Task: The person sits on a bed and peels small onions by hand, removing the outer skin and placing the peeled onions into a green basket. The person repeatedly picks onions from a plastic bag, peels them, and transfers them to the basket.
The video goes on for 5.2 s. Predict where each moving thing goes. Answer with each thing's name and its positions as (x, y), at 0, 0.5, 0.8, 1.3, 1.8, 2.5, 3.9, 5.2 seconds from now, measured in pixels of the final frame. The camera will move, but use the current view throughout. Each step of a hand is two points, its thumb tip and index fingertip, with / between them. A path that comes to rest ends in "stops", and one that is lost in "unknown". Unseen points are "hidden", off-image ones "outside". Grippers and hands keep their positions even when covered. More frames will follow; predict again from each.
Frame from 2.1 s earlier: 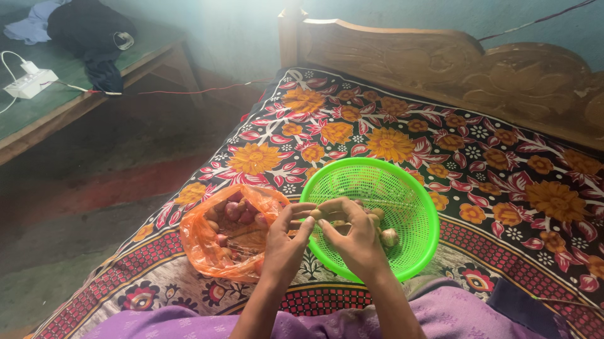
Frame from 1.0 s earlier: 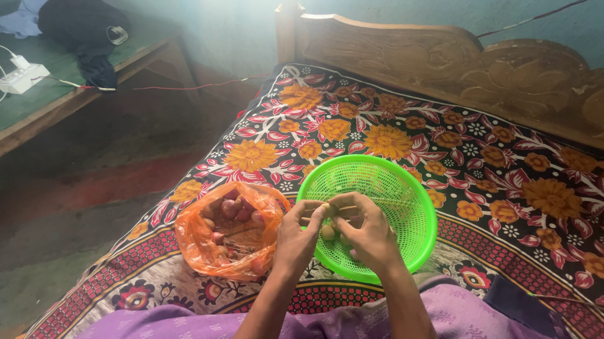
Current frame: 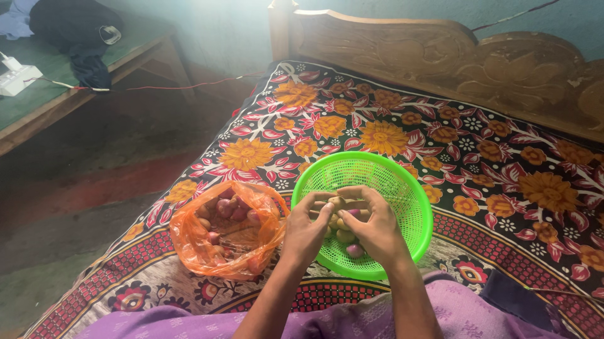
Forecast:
small tan potato: (335, 202) (339, 203) (344, 201) (346, 200) (351, 202) (360, 200) (366, 206) (370, 204)
left hand: (332, 204)/(334, 196) (337, 203)/(339, 197) (340, 205)/(340, 196) (342, 201)/(342, 198) (347, 200)/(346, 201) (355, 202)/(355, 200) (360, 204)/(355, 206) (361, 207)/(358, 203)
right hand: (339, 211)/(341, 192) (346, 211)/(345, 197) (349, 209)/(349, 196) (349, 211)/(351, 196) (355, 211)/(354, 198) (360, 208)/(365, 196) (368, 215)/(370, 201) (370, 206)/(374, 200)

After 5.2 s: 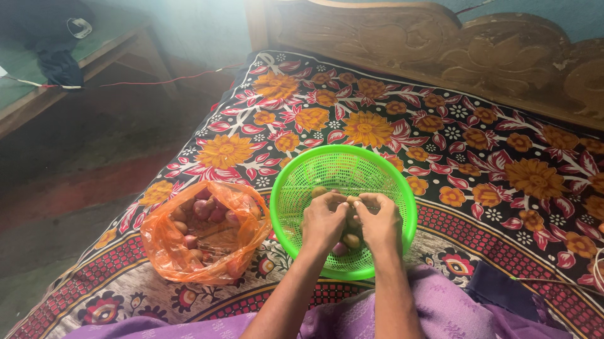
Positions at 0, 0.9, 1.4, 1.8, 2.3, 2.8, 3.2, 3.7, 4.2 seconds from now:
left hand: (345, 204)/(343, 199) (346, 204)/(346, 200) (344, 204)/(345, 201) (342, 203)/(341, 198) (332, 200)/(333, 195) (319, 203)/(320, 196) (310, 206)/(311, 197) (298, 207)/(298, 199) (287, 214)/(287, 204)
right hand: (356, 202)/(360, 195) (359, 204)/(362, 196) (356, 200)/(359, 193) (351, 200)/(355, 191) (339, 199)/(345, 187) (330, 201)/(335, 188) (321, 204)/(327, 190) (309, 207)/(313, 192) (296, 210)/(301, 193)

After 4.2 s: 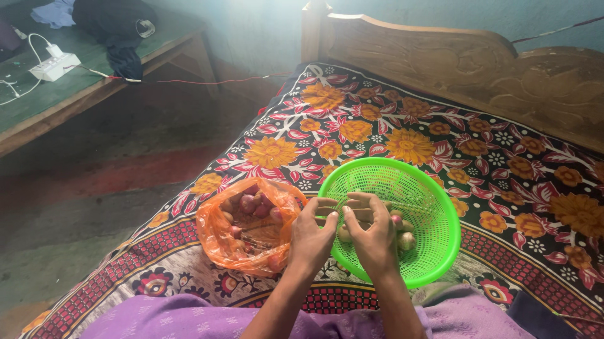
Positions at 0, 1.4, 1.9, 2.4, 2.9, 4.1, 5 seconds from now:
left hand: (336, 213)/(335, 204) (316, 219)/(316, 211) (307, 221)/(305, 212) (295, 222)/(294, 213) (283, 225)/(282, 215) (266, 229)/(263, 220) (265, 233)/(261, 224)
right hand: (345, 210)/(350, 195) (318, 219)/(322, 203) (312, 221)/(314, 206) (304, 224)/(307, 206) (294, 228)/(298, 211) (285, 240)/(287, 222) (279, 241)/(280, 224)

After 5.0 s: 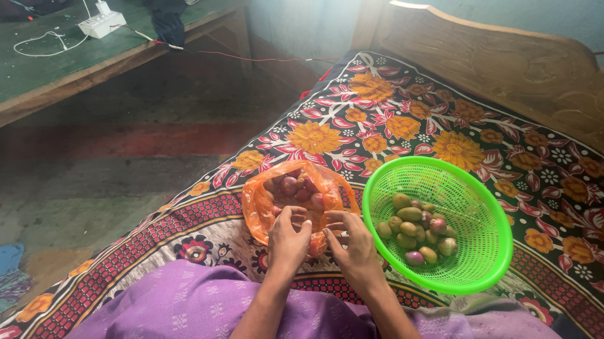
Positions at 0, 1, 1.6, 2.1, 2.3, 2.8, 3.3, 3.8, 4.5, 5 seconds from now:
small purple onion: (290, 186) (290, 186) (290, 186) (290, 186) (290, 186) (290, 186) hidden hidden (285, 200) (285, 204)
left hand: (306, 220)/(301, 211) (299, 219)/(290, 210) (296, 216)/(285, 207) (296, 215)/(285, 206) (295, 213)/(284, 205) stops
right hand: (325, 231)/(326, 214) (314, 233)/(313, 216) (305, 222)/(306, 205) (299, 214)/(300, 196) (298, 213)/(298, 194) (297, 211)/(291, 189) (290, 208)/(289, 185) (291, 209)/(291, 184) (290, 214)/(288, 196) (293, 215)/(290, 196)

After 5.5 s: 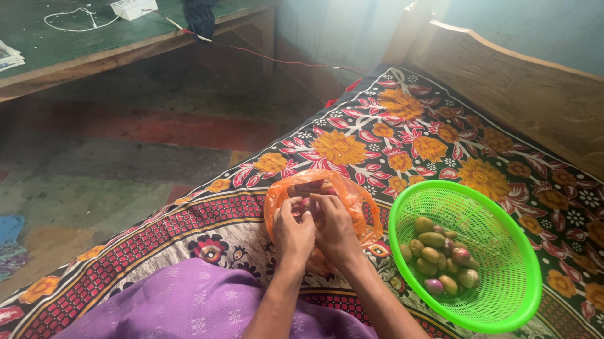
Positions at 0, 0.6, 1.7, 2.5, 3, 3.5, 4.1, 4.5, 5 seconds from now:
small purple onion: (306, 204) (304, 204) (314, 203) (329, 203) (336, 204) (342, 207) (351, 210) (356, 212) (360, 214)
left hand: (307, 210)/(299, 201) (308, 205)/(298, 199) (310, 198)/(308, 208) (325, 203)/(327, 198) (334, 201)/(337, 200) (335, 209)/(342, 198) (344, 216)/(347, 195) (348, 216)/(350, 199) (350, 218)/(352, 205)
right hand: (311, 221)/(313, 194) (309, 217)/(311, 196) (312, 215)/(320, 195) (327, 219)/(337, 195) (336, 223)/(343, 194) (340, 223)/(349, 196) (350, 228)/(359, 199) (354, 228)/(359, 201) (359, 227)/(366, 205)

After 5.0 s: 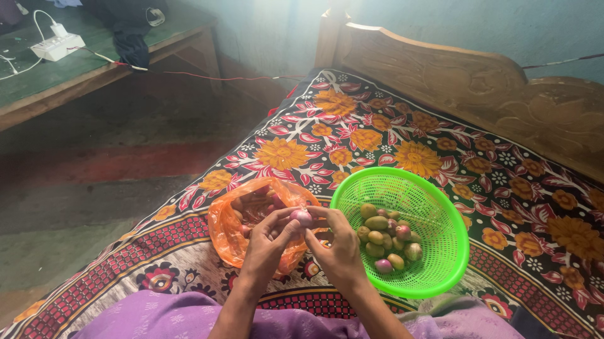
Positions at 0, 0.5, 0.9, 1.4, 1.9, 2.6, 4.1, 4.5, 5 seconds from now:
small purple onion: (301, 218) (304, 219) (305, 220) (311, 223) (318, 223) (322, 222) (328, 225) stops
left hand: (296, 223)/(299, 210) (299, 226)/(303, 212) (301, 225)/(304, 213) (305, 225)/(310, 218) (310, 229)/(314, 216) (314, 232)/(318, 211) (320, 229)/(321, 218) stops
right hand: (305, 231)/(308, 208) (308, 230)/(310, 212) (310, 232)/(316, 209) (316, 239)/(318, 209) (318, 240)/(324, 210) (327, 243)/(329, 210) (327, 240)/(333, 212) (333, 231)/(336, 209) (332, 235)/(336, 209)

